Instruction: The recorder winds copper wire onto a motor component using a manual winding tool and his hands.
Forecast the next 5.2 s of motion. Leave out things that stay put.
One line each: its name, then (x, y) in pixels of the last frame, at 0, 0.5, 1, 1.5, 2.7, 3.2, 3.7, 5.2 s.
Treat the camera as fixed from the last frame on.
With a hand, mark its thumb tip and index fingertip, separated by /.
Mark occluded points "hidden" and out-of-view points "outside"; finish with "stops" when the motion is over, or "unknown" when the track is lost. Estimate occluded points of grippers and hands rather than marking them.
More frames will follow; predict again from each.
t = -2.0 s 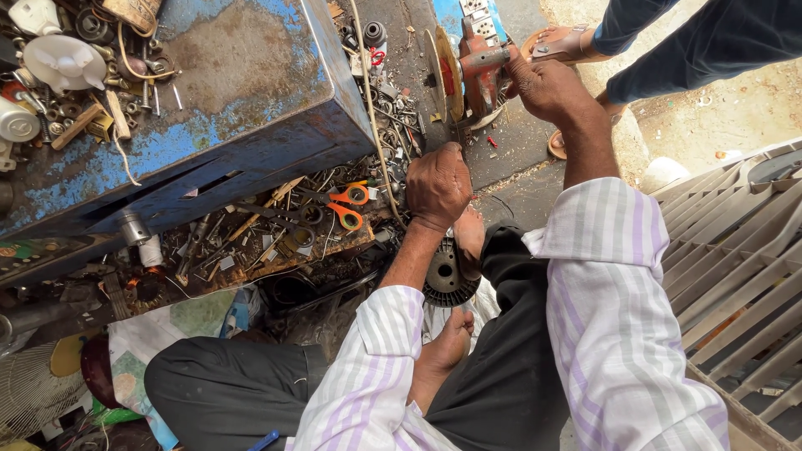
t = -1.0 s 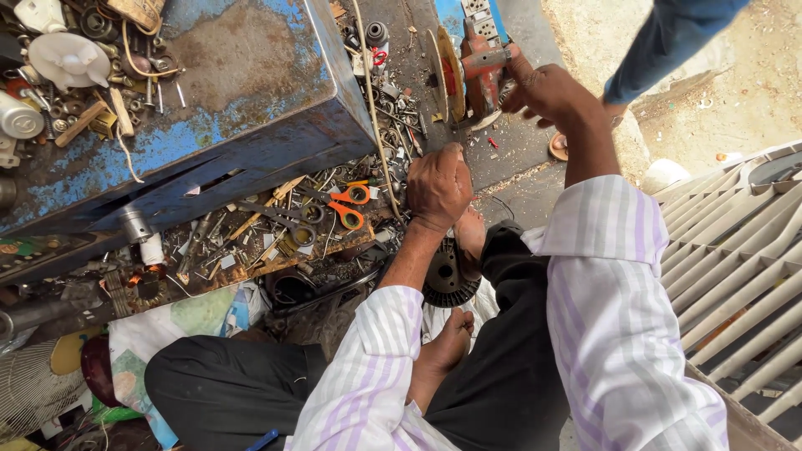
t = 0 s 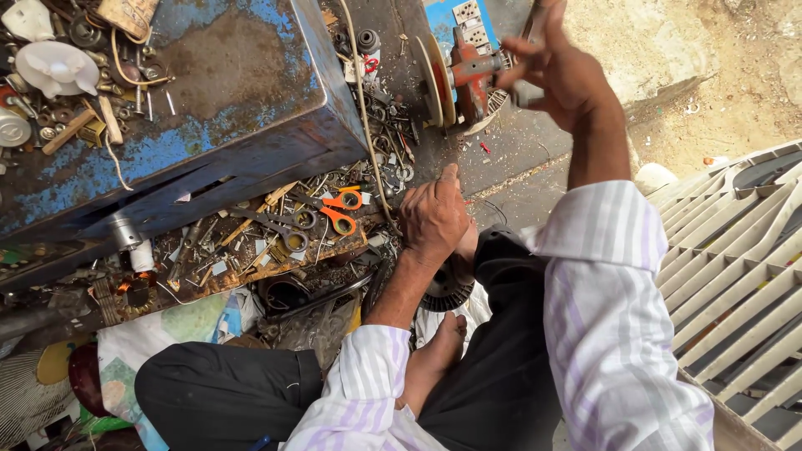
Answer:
metal crank handle of coil winder: (511, 73) (491, 37) (508, 62) (509, 74) (490, 45) (493, 37) stops
right hand: (576, 9)/(507, 54) (574, 13)/(479, 42) (533, 34)/(489, 71) (542, 26)/(488, 64) (563, 21)/(485, 65) (576, 22)/(492, 55) (591, 19)/(492, 45) (582, 19)/(486, 51)

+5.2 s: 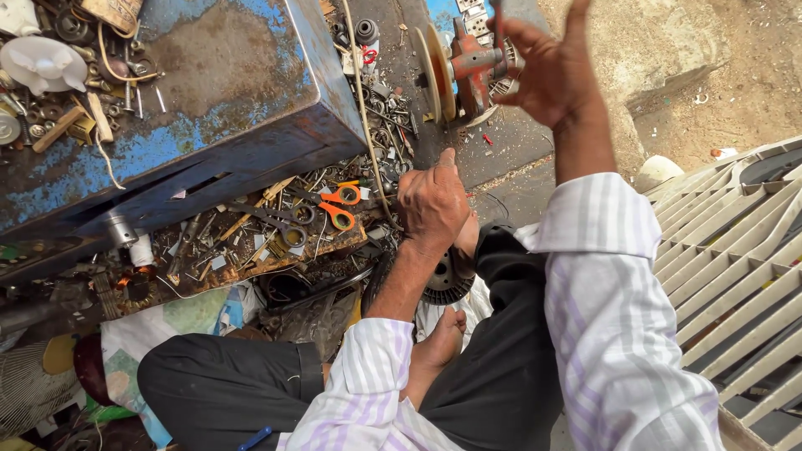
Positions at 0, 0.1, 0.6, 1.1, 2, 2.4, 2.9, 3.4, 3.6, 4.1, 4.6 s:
metal crank handle of coil winder: (499, 28) (526, 76) (529, 62) (506, 42) (509, 60) (508, 104) (508, 100) (516, 90) (506, 65) (511, 104) (518, 75)
right hand: (587, 6)/(487, 40) (607, 4)/(502, 43) (618, 3)/(508, 25) (613, 0)/(497, 33) (530, 23)/(484, 79) (550, 13)/(497, 92) (581, 6)/(498, 77) (606, 4)/(505, 55) (529, 26)/(487, 90) (574, 13)/(501, 87) outside/(502, 52)

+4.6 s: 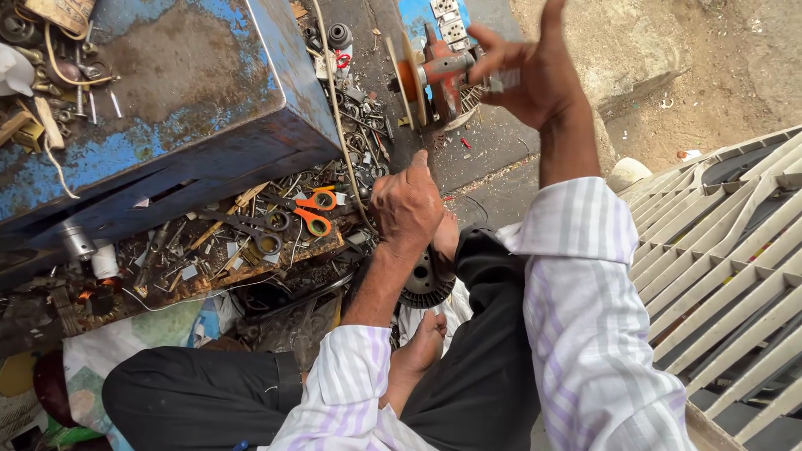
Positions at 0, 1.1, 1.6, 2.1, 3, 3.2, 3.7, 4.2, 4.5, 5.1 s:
metal crank handle of coil winder: (491, 80) (490, 93) (489, 72) (474, 52) (481, 67) (476, 50) (469, 40) (467, 35) (485, 66) (482, 68)
right hand: (572, 3)/(475, 58) (565, 6)/(470, 65) (567, 7)/(466, 55) (586, 4)/(478, 26) (500, 38)/(461, 97) (556, 4)/(460, 53) (542, 9)/(453, 47) (541, 18)/(461, 49) (511, 44)/(469, 103) (500, 45)/(459, 94)

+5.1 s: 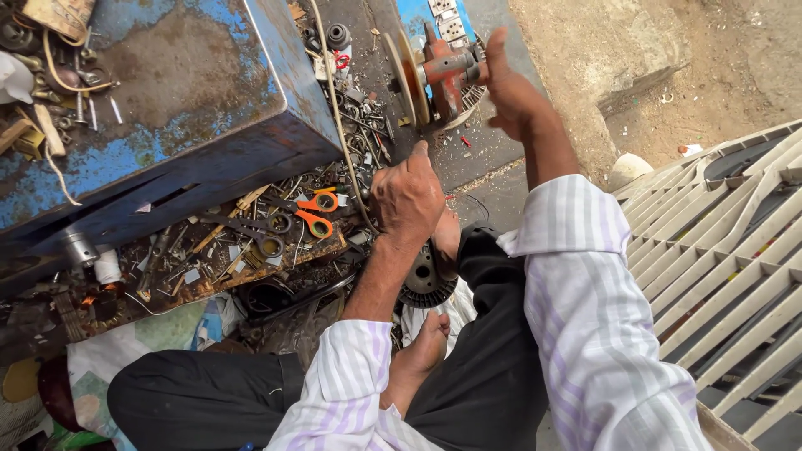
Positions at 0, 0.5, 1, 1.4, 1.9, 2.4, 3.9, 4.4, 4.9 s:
metal crank handle of coil winder: (481, 63) (481, 62) (479, 61) (479, 105) (489, 66) hidden (480, 43) (466, 19) (483, 98)
round winding spool with copper wire: (406, 79) (407, 80) (404, 79) (404, 78) (404, 83) (400, 66) (419, 53) (414, 70) (412, 73)
left hand: (425, 163)/(420, 143) (421, 161)/(416, 142) (422, 159)/(417, 141) (422, 160)/(417, 142) (415, 162)/(414, 142) (425, 159)/(420, 149) (434, 175)/(434, 168) (429, 169)/(430, 154) (429, 163)/(426, 147)
right hand: (500, 39)/(458, 89) (503, 41)/(469, 86) (505, 35)/(470, 88) (539, 22)/(469, 91) (571, 0)/(471, 54) (402, 86)/(417, 14) (471, 27)/(453, 47) (480, 21)/(457, 32) (515, 13)/(481, 91)

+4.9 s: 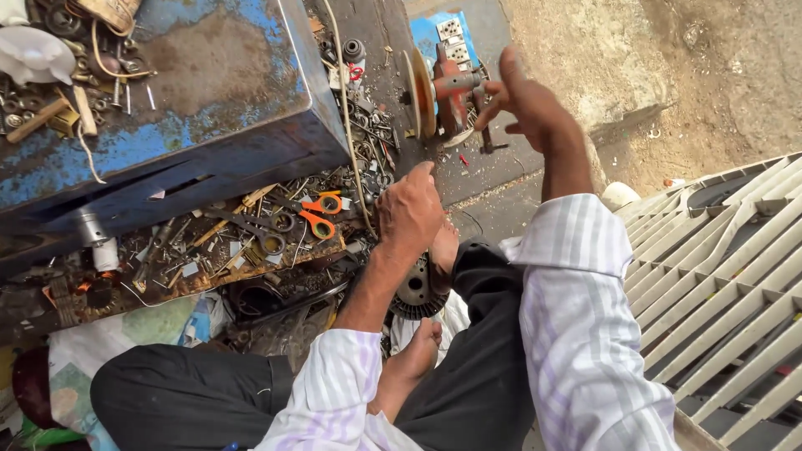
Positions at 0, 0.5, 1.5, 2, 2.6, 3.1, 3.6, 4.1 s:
metal crank handle of coil winder: (484, 123) (482, 65) (489, 87) (479, 119) (478, 117) (486, 126) (496, 95) (485, 70)
right hand: (518, 48)/(482, 116) (566, 34)/(470, 72) (523, 60)/(471, 106) (513, 62)/(477, 120) (522, 64)/(479, 117) (543, 58)/(481, 123) (581, 43)/(484, 81) (567, 41)/(479, 74)

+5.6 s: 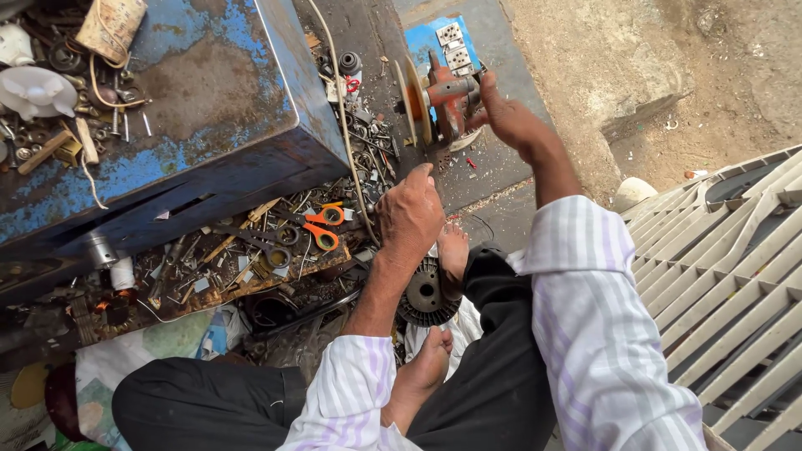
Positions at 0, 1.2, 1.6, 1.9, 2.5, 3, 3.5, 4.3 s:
metal crank handle of coil winder: (481, 83) (482, 89) (483, 129) (485, 98) (487, 111) (487, 115) (487, 119) hidden
left hand: (428, 180)/(427, 167) (428, 178)/(426, 165) (429, 177)/(427, 165) (428, 178)/(427, 165) (430, 180)/(428, 167) (435, 193)/(434, 177) (436, 209)/(435, 193) (431, 196)/(432, 184)
right hand: (495, 74)/(465, 126) (504, 68)/(464, 123) (535, 57)/(485, 95) (525, 58)/(465, 81) (498, 72)/(481, 100) (402, 162)/(420, 48) (461, 109)/(482, 87) (420, 106)/(440, 54)

